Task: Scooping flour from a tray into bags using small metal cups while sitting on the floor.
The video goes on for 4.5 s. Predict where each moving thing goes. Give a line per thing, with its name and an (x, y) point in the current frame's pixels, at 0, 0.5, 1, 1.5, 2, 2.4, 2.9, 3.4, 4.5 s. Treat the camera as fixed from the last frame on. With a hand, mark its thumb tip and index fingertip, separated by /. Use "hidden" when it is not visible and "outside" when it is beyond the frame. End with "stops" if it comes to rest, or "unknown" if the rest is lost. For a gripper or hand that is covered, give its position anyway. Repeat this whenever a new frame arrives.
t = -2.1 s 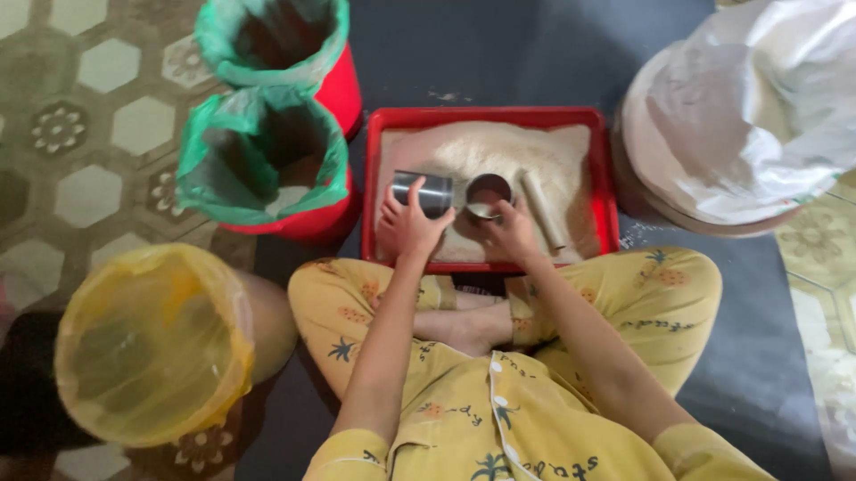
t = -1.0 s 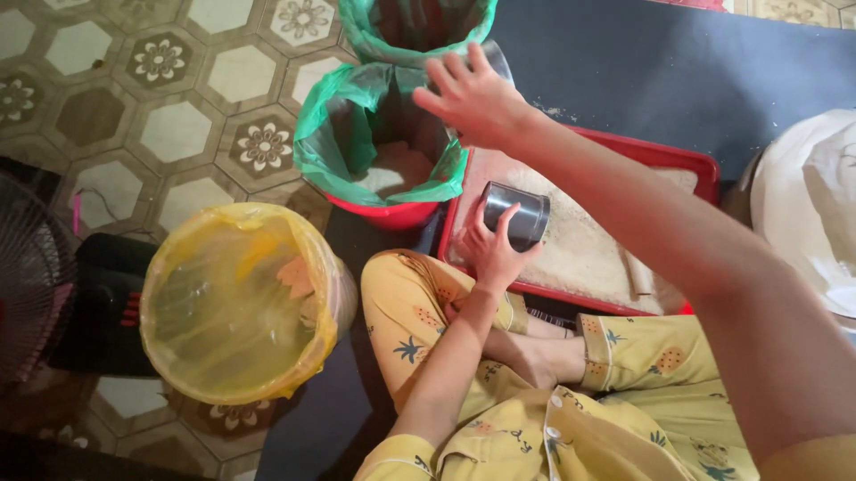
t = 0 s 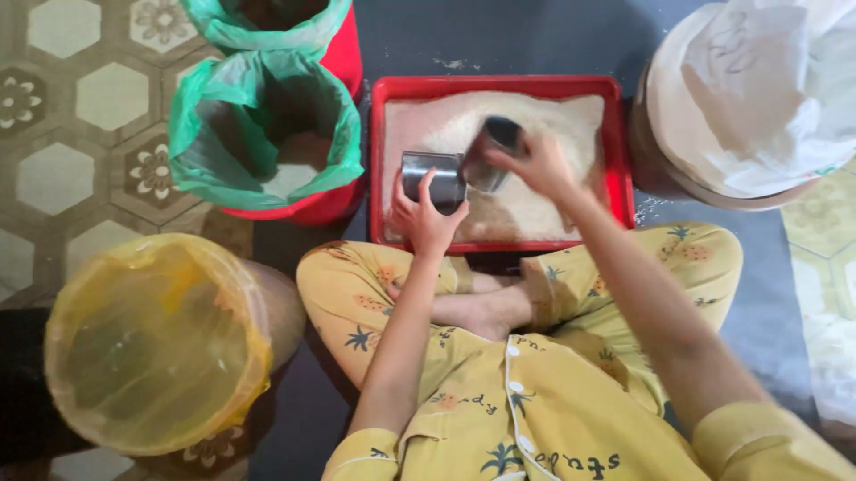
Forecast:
large dark metal cup: (433, 176) (468, 168) (461, 182) (502, 160) (444, 177) (487, 172) (443, 160) (487, 176) (502, 144)
small shiny metal cup: (492, 151) (561, 187) (554, 188) (563, 178) (558, 184) (537, 187) (563, 173) (539, 188) (516, 185)
left hand: (469, 203)/(434, 166) (488, 214)/(497, 173) (497, 192)/(455, 169) (497, 149)/(459, 152) (482, 190)/(438, 164) (508, 173)/(463, 158) (479, 175)/(435, 149) (509, 179)/(462, 160) (522, 191)/(513, 137)
right hand: (483, 158)/(522, 164) (577, 187)/(581, 208) (564, 189)/(565, 202) (598, 175)/(584, 189) (567, 184)/(572, 194) (562, 184)/(562, 188) (582, 171)/(583, 186) (561, 184)/(565, 188) (515, 212)/(517, 197)

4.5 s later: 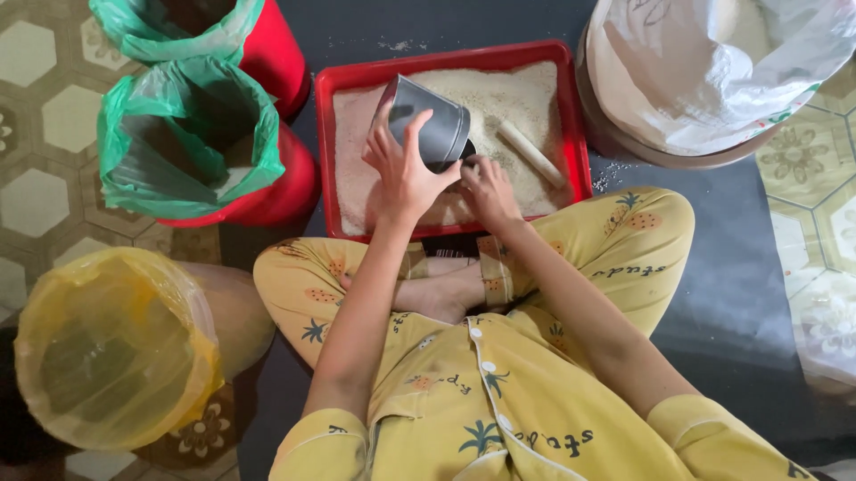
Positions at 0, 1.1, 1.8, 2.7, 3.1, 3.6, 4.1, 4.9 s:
large dark metal cup: (425, 120) (386, 168) (396, 169) (394, 168) (395, 171) (395, 167) (395, 168) (415, 158)
small shiny metal cup: (463, 160) (456, 173) (467, 161) (343, 77) (279, 85) (187, 6) (365, 93) (511, 165)
pale leveling tube: (532, 154) (469, 151) (527, 155) stops
left hand: (457, 165)/(430, 112) (422, 181)/(379, 155) (435, 185)/(390, 158) (431, 180)/(388, 160) (432, 183)/(388, 160) (433, 182)/(388, 159) (432, 184)/(388, 160) (446, 186)/(422, 149)
right hand: (464, 188)/(463, 172) (485, 169)/(479, 150) (460, 181)/(487, 131) (341, 113)/(357, 37) (295, 135)/(221, 70) (179, 61)/(123, 52) unknown

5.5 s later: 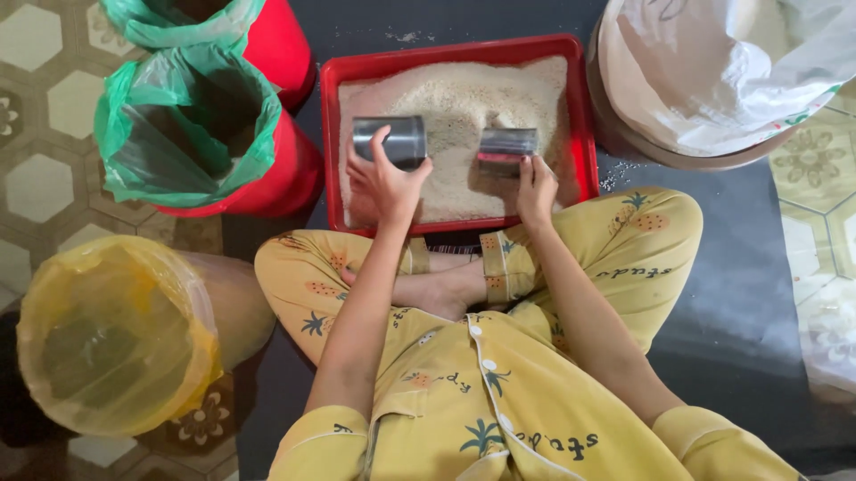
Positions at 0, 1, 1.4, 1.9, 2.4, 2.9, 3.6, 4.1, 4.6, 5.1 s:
large dark metal cup: (389, 140) (412, 126) (391, 110) (410, 111) (414, 95) (391, 129) (390, 160) stops
small shiny metal cup: (508, 151) (496, 132) (446, 149) (449, 156) (449, 156) (449, 156) (449, 156) (449, 156) (436, 155) (366, 61)
pale leveling tube: (518, 151) (518, 151) (518, 151) (511, 143) (515, 146) (492, 131) (461, 185) (475, 187) (488, 190) (499, 192)
left hand: (431, 162)/(392, 128) (432, 136)/(379, 121) (431, 127)/(374, 99) (448, 146)/(412, 99) (450, 142)/(421, 88) (432, 153)/(383, 123) (426, 178)/(385, 153) stops
right hand: (522, 158)/(521, 170) (524, 135)/(513, 142) (451, 174)/(451, 173) (510, 164)/(522, 150) (528, 170)/(538, 158) (505, 160)/(516, 144) (481, 190)/(475, 177) (474, 176)/(499, 141) (433, 184)/(457, 130) (396, 105)/(400, 31)

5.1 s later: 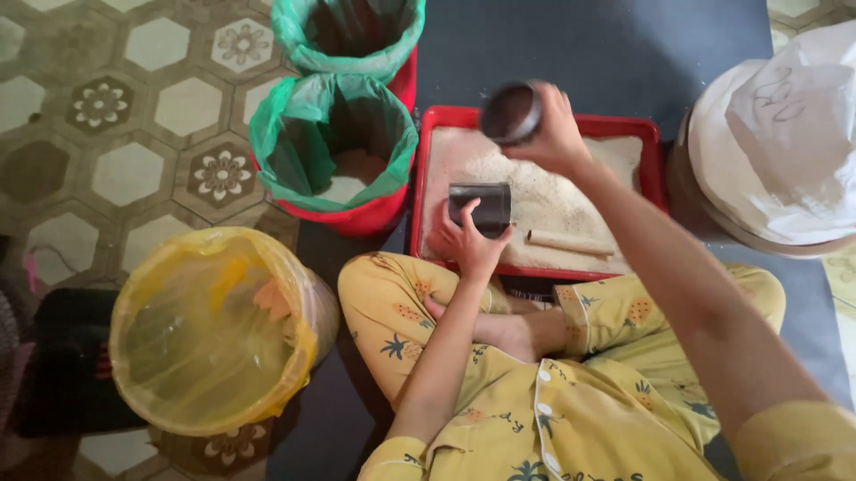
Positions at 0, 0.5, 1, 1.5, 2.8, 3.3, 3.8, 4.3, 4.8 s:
large dark metal cup: (480, 207) (480, 208) (481, 206) (490, 211) (517, 201) (469, 191) (521, 202) (486, 159) (507, 170)
small shiny metal cup: (511, 115) (350, 55) (460, 72) (592, 223) (588, 221) (623, 199) (601, 216) (540, 209) (545, 218)
left hand: (515, 228)/(478, 199) (512, 227)/(479, 201) (515, 228)/(481, 202) (520, 238)/(493, 204) (543, 211)/(502, 188) (506, 208)/(470, 179) (541, 211)/(496, 189) (514, 169)/(460, 142) (533, 207)/(510, 163)
right hand: (504, 155)/(524, 93) (359, 49)/(319, 24) (467, 115)/(451, 35) (572, 210)/(607, 207) (597, 216)/(590, 225) (612, 198)/(612, 206) (607, 209)/(600, 220) (522, 233)/(521, 222) (557, 252)/(565, 234)

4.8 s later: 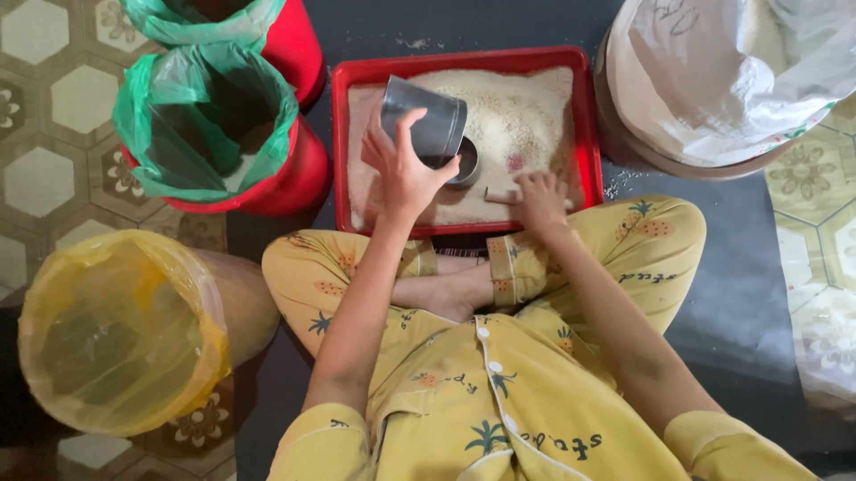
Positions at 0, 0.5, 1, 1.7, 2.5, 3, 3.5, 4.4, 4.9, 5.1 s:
large dark metal cup: (424, 120) (431, 102) (393, 155) (395, 168) (397, 168) (395, 167) (397, 161) (426, 153) (440, 149) (417, 124)
small shiny metal cup: (463, 164) (463, 164) (463, 164) (463, 164) (423, 99) (225, 3) (277, 24) (517, 155) (514, 154) (500, 141)
pale leveling tube: (515, 196) (518, 182) (451, 139) (522, 175) (510, 188) stops
left hand: (460, 157)/(423, 112) (461, 151)/(438, 101) (403, 159)/(353, 158) (388, 177)/(359, 178) (395, 176)/(364, 177) (393, 178)/(366, 174) (391, 174)/(366, 171) (465, 166)/(419, 140) (449, 147)/(408, 139) (417, 122)/(372, 121)
right hand: (509, 201)/(515, 182) (523, 194)/(524, 180) (460, 152)/(457, 129) (526, 183)/(524, 161) (415, 129)/(444, 66) (263, 44)/(204, 27) (318, 20)/outside (535, 144)/(537, 160) (545, 147)/(530, 162) (520, 141)/(519, 147)

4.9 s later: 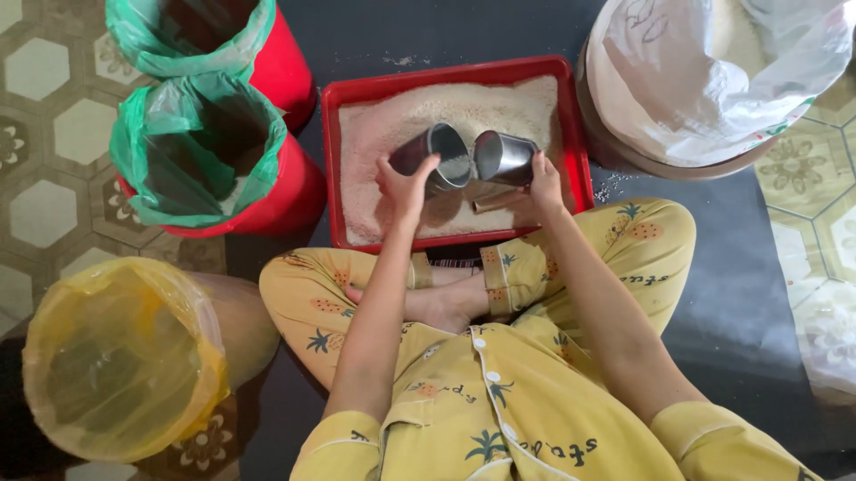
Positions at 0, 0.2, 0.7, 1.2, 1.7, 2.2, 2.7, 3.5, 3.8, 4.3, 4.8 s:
large dark metal cup: (432, 156) (407, 134) (405, 129) (435, 123) (400, 129) (392, 179) (398, 182) (385, 163) (412, 121) (434, 119) (406, 181)
small shiny metal cup: (506, 158) (491, 146) (457, 164) stops
pale leveling tube: (506, 199) (506, 199) (506, 199) (501, 197) (514, 168) (448, 155) (528, 159) (508, 164) (508, 164) (506, 157) (472, 156)
left hand: (441, 154)/(400, 149) (406, 132)/(362, 133) (443, 158)/(398, 115) (460, 172)/(465, 121) (435, 163)/(423, 123) (421, 203)/(395, 170) (433, 206)/(395, 172) (388, 165)/(349, 164) (444, 157)/(409, 110) (448, 168)/(463, 130) (437, 200)/(395, 178)
right hand: (537, 148)/(523, 164) (511, 144)/(511, 150) (460, 190)/(461, 186) (513, 198)/(515, 180) (520, 177)/(516, 162) (468, 165)/(468, 150) (522, 170)/(539, 164) (505, 178)/(519, 173) (504, 180)/(518, 174) (504, 174)/(517, 166) (476, 170)/(480, 160)

